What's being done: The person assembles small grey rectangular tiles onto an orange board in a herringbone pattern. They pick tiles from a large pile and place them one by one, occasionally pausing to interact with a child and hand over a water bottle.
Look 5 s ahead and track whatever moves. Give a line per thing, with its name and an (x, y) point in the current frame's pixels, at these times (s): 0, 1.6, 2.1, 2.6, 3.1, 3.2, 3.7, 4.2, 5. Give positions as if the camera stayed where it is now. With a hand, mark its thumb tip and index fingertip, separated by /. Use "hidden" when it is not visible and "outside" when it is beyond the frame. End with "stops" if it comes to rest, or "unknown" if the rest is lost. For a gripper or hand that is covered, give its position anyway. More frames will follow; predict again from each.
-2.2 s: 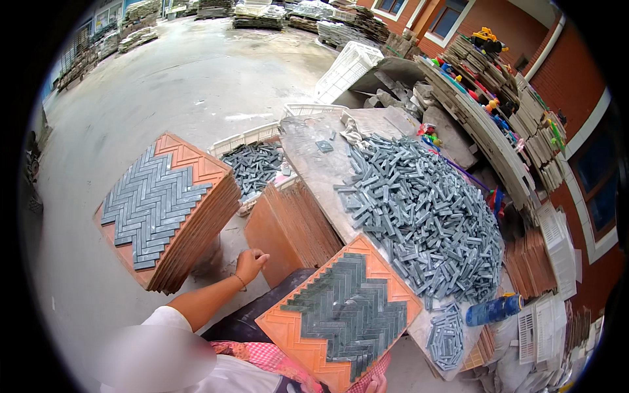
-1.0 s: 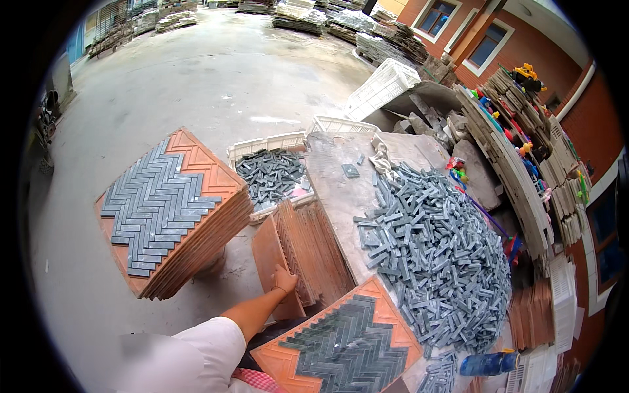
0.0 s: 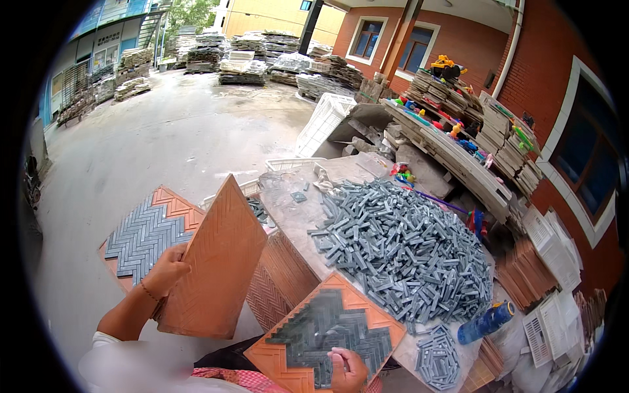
orange herringbone mould board: (216, 265) (350, 295) (329, 353) (333, 344) (331, 344) (332, 343) (328, 348) (325, 348) (331, 347)
left hand: (188, 272)/(204, 250) (267, 285)/(286, 275) (270, 346)/(280, 338) (284, 323)/(289, 312) (277, 329)/(283, 312) (280, 321)/(285, 304) (340, 294)/(349, 280) (336, 300)/(344, 283) (306, 313)/(307, 310)
right hand: (328, 352)/(327, 346) (373, 384)/(398, 359) outside (361, 390)/(379, 378) (356, 389)/(380, 380) (374, 380)/(394, 374) (390, 333)/(400, 323) (385, 336)/(397, 326) (369, 371)/(370, 369)

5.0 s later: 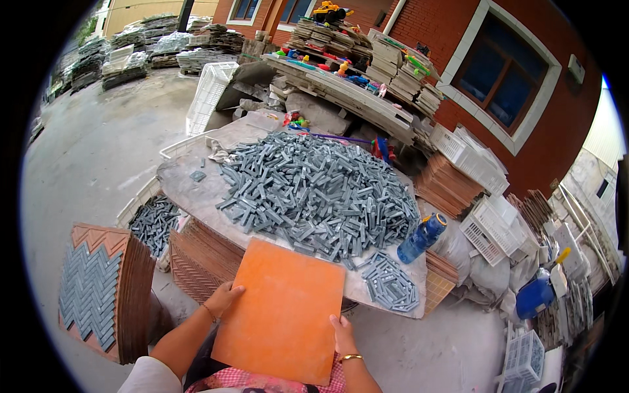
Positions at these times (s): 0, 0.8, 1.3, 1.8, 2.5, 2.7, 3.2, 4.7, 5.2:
orange herringbone mould board: hidden hidden (303, 293) (288, 308) (290, 308) (290, 306) (326, 243) (297, 288) (287, 308)
left hand: (243, 288)/(244, 285) (250, 277)/(253, 280) (245, 271)/(266, 264) (240, 300)/(256, 294) (238, 361)/(228, 328) (234, 357)/(227, 321) (256, 218)/(248, 173) (207, 251)/(248, 252) (231, 336)/(230, 303)
right hand: (329, 319)/(329, 316) (324, 313)/(321, 308) (369, 298)/(365, 286) (336, 321)/(334, 311) (328, 383)/(336, 368) (331, 379)/(336, 367) (380, 281)/(417, 267) (369, 322)/(370, 311) (336, 362)/(332, 353)

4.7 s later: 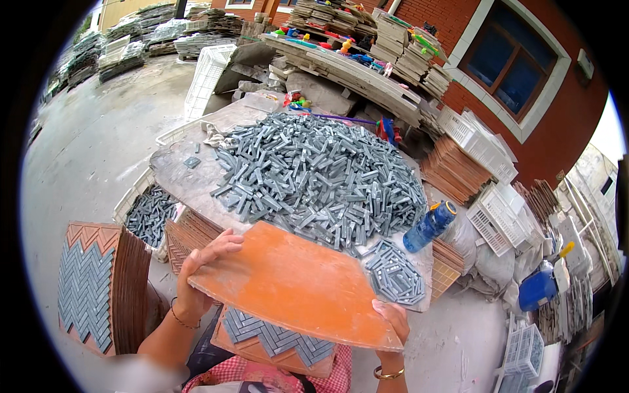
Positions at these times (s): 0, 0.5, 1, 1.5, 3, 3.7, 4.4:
orange herringbone mould board: (295, 287) (288, 301) (297, 302) (286, 300) (326, 192) stops
small grey rectangular tile: hidden hidden hidden hidden (360, 214) (380, 244) (355, 324)
left hand: (195, 250)/(241, 248) (229, 333)/(228, 298) (236, 338)/(232, 303) (234, 337)/(228, 303) (283, 195)/(273, 180) (308, 246)/(317, 219) (188, 299)/(192, 296)
right hand: (373, 321)/(375, 309) (338, 358)/(335, 349) (344, 352)/(345, 335) (321, 306)/(341, 288) (361, 225)/(368, 217) (382, 242)/(383, 241) (354, 333)/(358, 325)

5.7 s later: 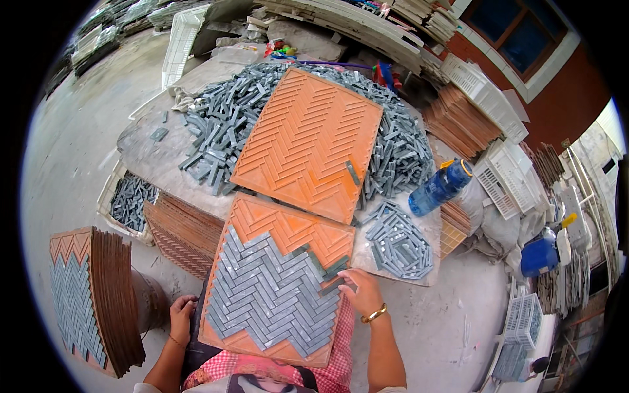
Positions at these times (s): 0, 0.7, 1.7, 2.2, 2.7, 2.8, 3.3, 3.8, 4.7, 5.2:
right hand: (342, 288)/(342, 277) (338, 274)/(352, 266) (340, 264)/(352, 256) (352, 264)/(355, 262) (339, 266)/(351, 262) (339, 266)/(352, 261) (346, 261)/(354, 258) (325, 276)/(326, 264) (339, 270)/(344, 261) (319, 270)/(325, 266)

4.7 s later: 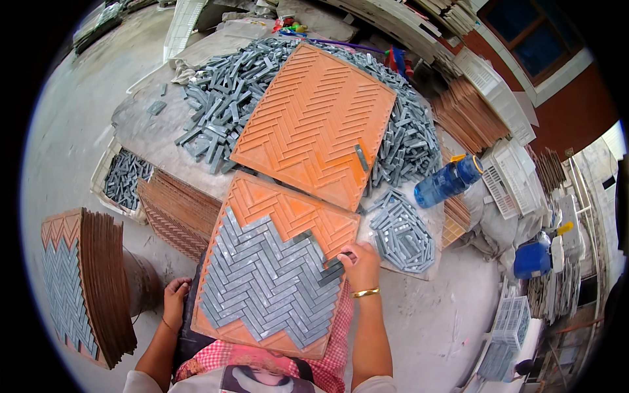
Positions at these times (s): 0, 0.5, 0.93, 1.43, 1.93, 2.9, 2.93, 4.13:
small grey rectangular tile: (361, 157) (361, 157) (361, 157) (361, 157) (361, 157) (342, 250) (342, 251) (336, 252)
right hand: (338, 258)/(345, 249) (319, 257)/(325, 253) (319, 248)/(328, 247) (295, 241)/(298, 238) (364, 184)/(365, 180) (353, 252)/(350, 243) (353, 251)/(350, 242) (354, 248)/(349, 255)

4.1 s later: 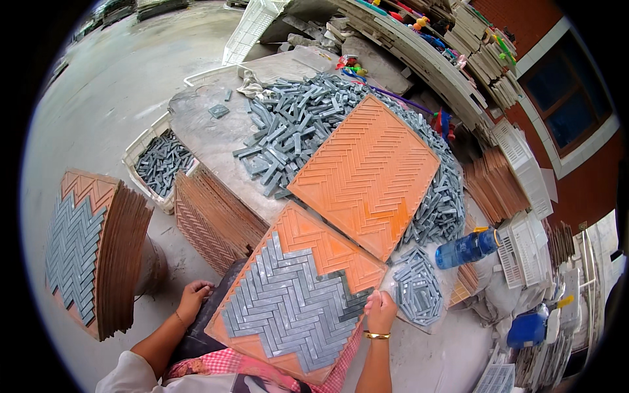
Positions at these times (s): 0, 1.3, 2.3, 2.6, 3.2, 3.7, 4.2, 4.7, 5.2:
orange herringbone mould board: (367, 177) (480, 316) (395, 342) (369, 317) hidden hidden hidden hidden hidden
small grey rectangular tile: hidden hidden hidden hidden hidden hidden (339, 200) (340, 255) (306, 358)
left hand: (209, 288)/(214, 286) (206, 284)/(210, 283) (187, 267)/(191, 269) (186, 269)/(191, 269) (194, 264)/(198, 262) (324, 228)/(323, 221) (329, 212)/(331, 209) (331, 255)/(335, 255) (297, 346)/(300, 345)
right hand: (375, 293)/(369, 298) outside/(438, 383) (377, 356)/(382, 352) (361, 311)/(363, 311) (364, 331)/(361, 334) (348, 337)/(358, 334) (343, 335)/(356, 329) (336, 332)/(355, 327) (318, 362)/(320, 353)

